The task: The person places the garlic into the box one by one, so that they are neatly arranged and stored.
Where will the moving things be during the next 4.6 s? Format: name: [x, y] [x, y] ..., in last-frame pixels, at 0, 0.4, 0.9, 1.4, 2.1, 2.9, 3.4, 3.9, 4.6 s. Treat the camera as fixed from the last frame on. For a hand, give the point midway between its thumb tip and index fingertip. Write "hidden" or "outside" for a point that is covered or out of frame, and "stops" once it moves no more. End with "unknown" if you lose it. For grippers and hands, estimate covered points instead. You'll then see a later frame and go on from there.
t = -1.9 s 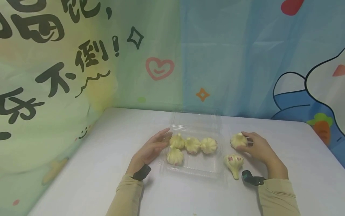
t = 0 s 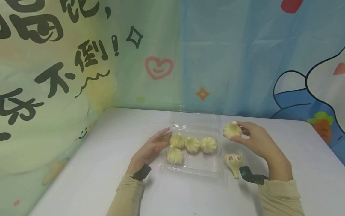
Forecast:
white garlic bulb: [232, 131] [226, 131] [215, 134] [204, 140] [194, 145] [193, 148] [192, 151] [192, 153] [192, 155]
right hand: [235, 130] [228, 129] [218, 132] [207, 137] [199, 143] [196, 147] [195, 148] [195, 150] [195, 152]

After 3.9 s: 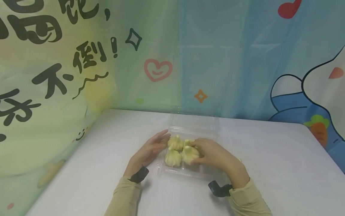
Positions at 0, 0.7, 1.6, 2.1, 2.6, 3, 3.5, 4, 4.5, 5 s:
white garlic bulb: [190, 155] [191, 157] [190, 161] stops
right hand: [193, 152] [194, 154] [194, 158] [194, 159] [195, 160] [195, 159] [195, 159] [195, 159] [195, 157] [202, 149]

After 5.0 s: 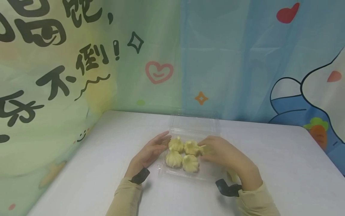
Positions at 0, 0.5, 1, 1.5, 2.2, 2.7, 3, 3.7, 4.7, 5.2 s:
garlic bulb with red label: [233, 173] [233, 173] [233, 173] [236, 164] [238, 157] [237, 153] [238, 153] [242, 155] [233, 149] [219, 154]
right hand: [203, 150] [227, 150] [230, 159] [232, 156] [234, 148] [235, 150] [236, 150] [242, 153] [234, 148] [221, 152]

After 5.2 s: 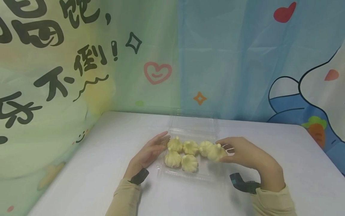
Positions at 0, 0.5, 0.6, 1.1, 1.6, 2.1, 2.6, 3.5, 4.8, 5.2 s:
garlic bulb with red label: [217, 154] [207, 161] [206, 162] [207, 164] stops
right hand: [219, 151] [211, 158] [210, 159] [210, 160] [212, 165] [210, 164] [211, 161] [221, 132] stops

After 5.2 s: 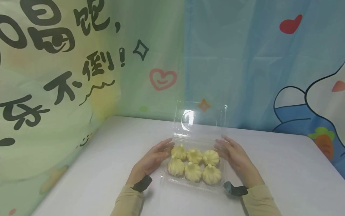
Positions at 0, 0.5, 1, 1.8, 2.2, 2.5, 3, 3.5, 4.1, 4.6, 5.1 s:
left hand: [174, 146] [174, 146] [173, 144] [173, 143] [170, 140] [172, 141] [174, 144] [173, 147] [171, 150] [171, 153] [171, 155]
right hand: [225, 137] [224, 136] [224, 139] [227, 140] [226, 142] [225, 143] [225, 144] [228, 148] [228, 153] [227, 157] [229, 157]

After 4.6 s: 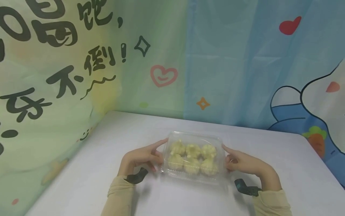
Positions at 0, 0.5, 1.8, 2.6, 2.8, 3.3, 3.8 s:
white garlic bulb: [192, 166] [191, 165] [191, 149] stops
garlic bulb with red label: [209, 167] [209, 166] [208, 150] stops
clear plastic clamshell box: [193, 157] [193, 156] [193, 141] stops
left hand: [170, 148] [171, 150] [172, 140] stops
right hand: [225, 153] [226, 153] [223, 146] stops

